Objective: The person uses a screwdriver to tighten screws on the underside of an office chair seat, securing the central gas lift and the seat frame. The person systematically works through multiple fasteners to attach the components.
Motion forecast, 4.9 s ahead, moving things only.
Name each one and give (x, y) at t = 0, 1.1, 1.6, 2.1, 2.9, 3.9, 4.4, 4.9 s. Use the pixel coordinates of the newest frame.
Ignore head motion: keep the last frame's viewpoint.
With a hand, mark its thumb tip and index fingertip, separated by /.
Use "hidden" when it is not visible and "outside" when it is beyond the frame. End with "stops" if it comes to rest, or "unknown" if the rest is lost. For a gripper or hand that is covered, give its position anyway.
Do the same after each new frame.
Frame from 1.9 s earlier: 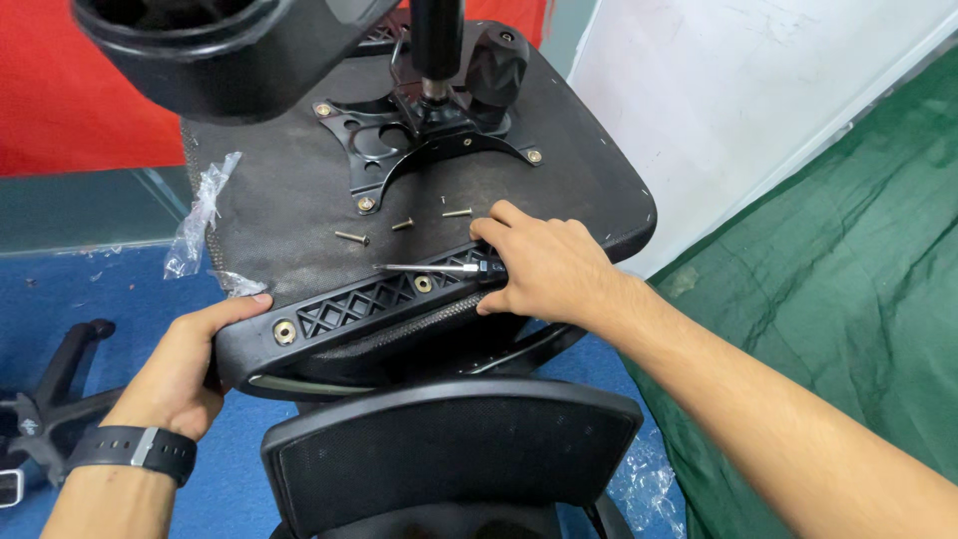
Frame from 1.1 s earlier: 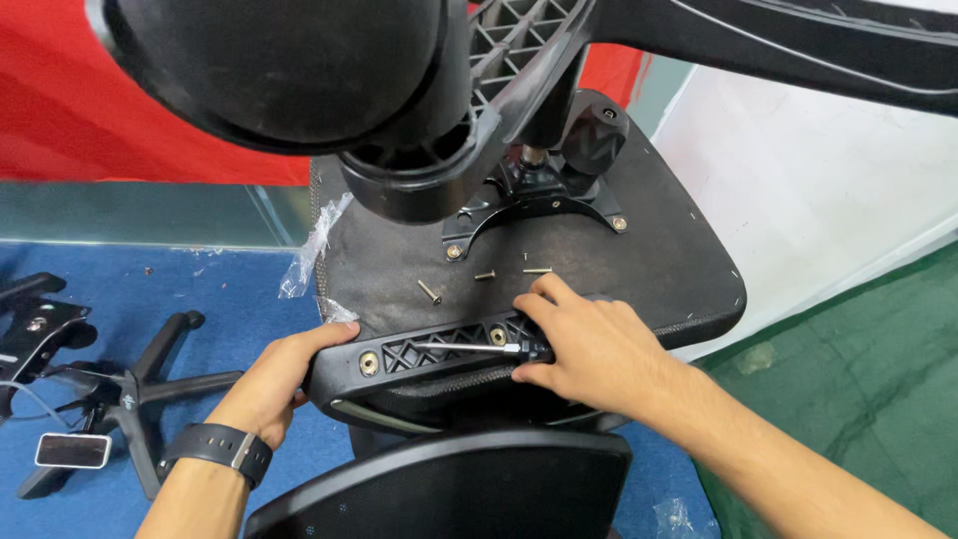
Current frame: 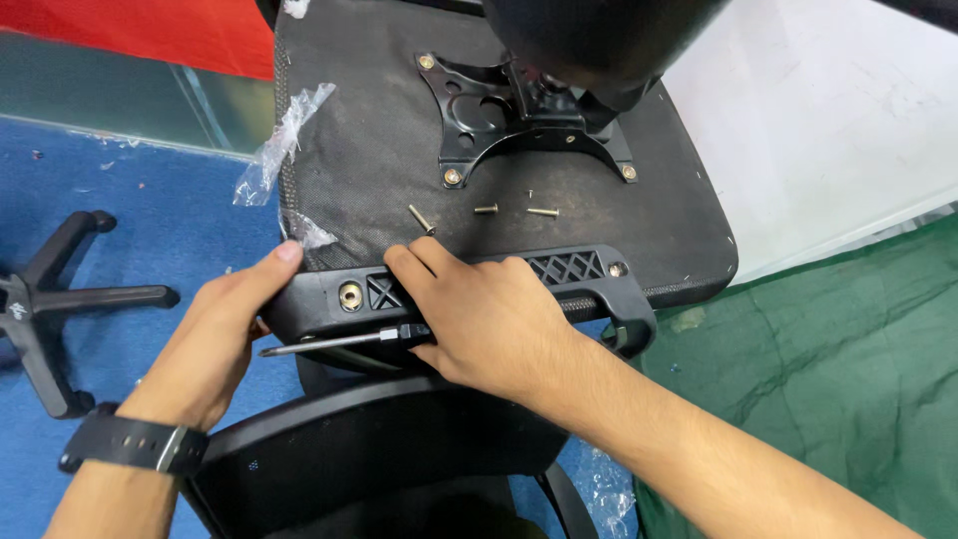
black-handled screwdriver: (407, 332) (503, 300) (497, 302) (494, 291) (636, 222) (706, 256) (707, 255) (712, 262)
black plastic armrest: (464, 284) (460, 275) (450, 282) (448, 278) (444, 279) (417, 284) (427, 284) (433, 284)
black office chair seat with wheeled base: (501, 162) (496, 157) (486, 163) (482, 178) (512, 180) stops
metal screw: (615, 269) (615, 269) (615, 269) (615, 269) (615, 269) (595, 304) (601, 303) (608, 306)
left hand: (299, 263)/(323, 285) (348, 340)/(268, 246) (351, 343)/(246, 252) (313, 335)/(243, 247) (313, 324)/(246, 242) (380, 357)/(351, 227) (373, 335)/(356, 231) (366, 323)/(351, 229)
right hand: (420, 357)/(401, 257) (507, 330)/(501, 237) (498, 328)/(498, 245) (491, 329)/(496, 251) (631, 264)/(614, 235) (742, 231)/(777, 188) (736, 233)/(773, 193) (734, 228)/(791, 201)

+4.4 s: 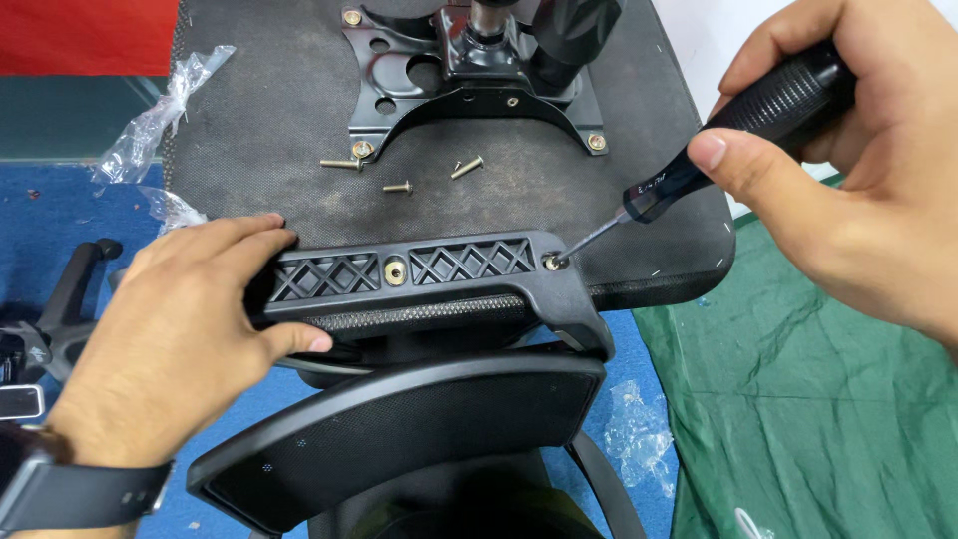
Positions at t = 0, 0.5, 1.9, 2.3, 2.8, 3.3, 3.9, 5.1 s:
black-handled screwdriver: (674, 180) (680, 187) (636, 189) (608, 201) (624, 202) (595, 196) (605, 192) (614, 181)
metal screw: (554, 262) (562, 264) (539, 263) (535, 275) (539, 271) (529, 275) (531, 273) (533, 268)
left hand: (322, 341)/(278, 231) (314, 329)/(276, 228) (309, 321)/(284, 231) stops
right hand: (704, 145)/(744, 82) (700, 139)/(768, 88) (679, 162)/(702, 83) (644, 208)/(583, 115) (643, 160)/(711, 50) (633, 188)/(589, 123) (598, 144)/(676, 66) (624, 130)/(684, 76)

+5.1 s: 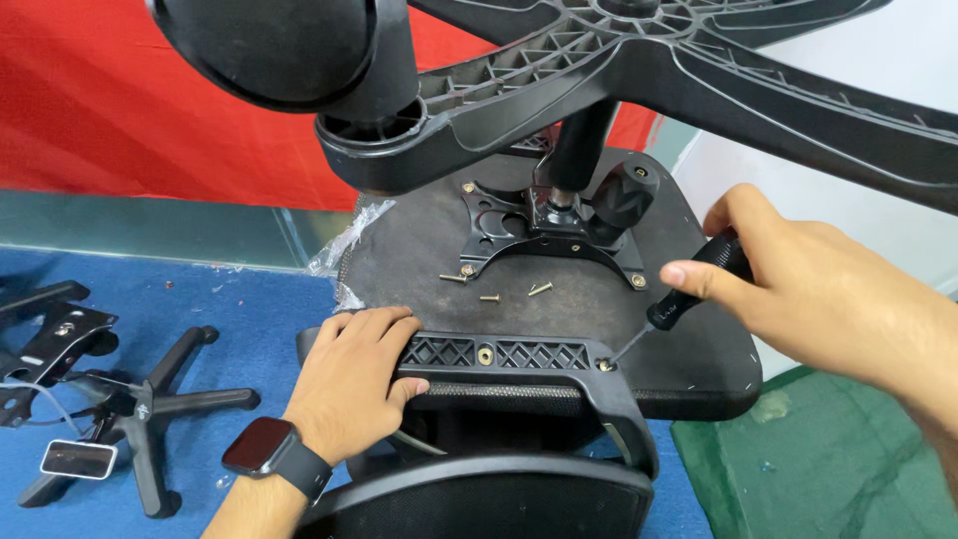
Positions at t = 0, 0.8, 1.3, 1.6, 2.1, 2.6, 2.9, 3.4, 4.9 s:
black-handled screwdriver: (671, 307) (673, 315) (683, 315) (672, 314) (674, 319) (710, 269) (667, 306) (659, 325) (697, 315)
left hand: (424, 384)/(419, 319) (425, 384)/(420, 319) (424, 386)/(419, 319) (426, 384)/(419, 319) (425, 386)/(421, 319) (422, 383)/(418, 316) (423, 384)/(385, 305) (425, 376)/(349, 297) (574, 381)/(584, 326)
right hand: (678, 273)/(721, 240) (684, 294)/(704, 277) (699, 278)/(749, 288) (697, 304)/(689, 283) (689, 302)/(687, 274) (809, 256)/(790, 261) (732, 355)/(689, 339) (695, 357)/(674, 343) (727, 257)/(775, 271)

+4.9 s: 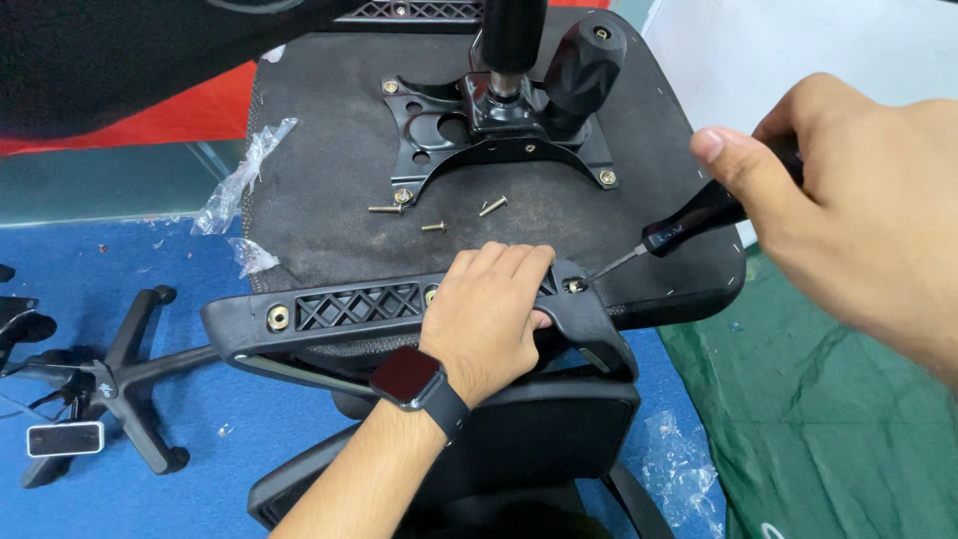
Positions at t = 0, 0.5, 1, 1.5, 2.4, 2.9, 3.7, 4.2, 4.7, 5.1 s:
black-handled screwdriver: (677, 228) (675, 218) (668, 227) (647, 233) (646, 242) (617, 245) (689, 277) (696, 282) (685, 277) (677, 287)
black plastic armrest: (409, 301) (409, 298) (409, 297) (409, 298) (404, 296) (386, 289) (380, 295) (394, 300) stops
metal screw: (575, 286) (576, 286) (576, 284) (576, 284) (570, 291) (558, 292) (553, 297) (558, 300) (563, 303) hidden
left hand: (544, 320)/(548, 257) (544, 322)/(552, 261) (548, 322)/(556, 258) (546, 323)/(559, 268) (553, 336)/(554, 277) (520, 318)/(536, 273) (535, 309)/(537, 281) (556, 337)/(556, 296) (555, 317)/(556, 303) (559, 298)/(552, 293)
right hand: (711, 149)/(770, 158) (711, 192)/(756, 132) (725, 201)/(761, 172) (694, 218)/(722, 188) (685, 253)/(685, 224) (629, 238)/(628, 193) (730, 273)/(761, 240) (763, 269)/(760, 261) (743, 246)/(740, 256) (739, 259)/(732, 277)

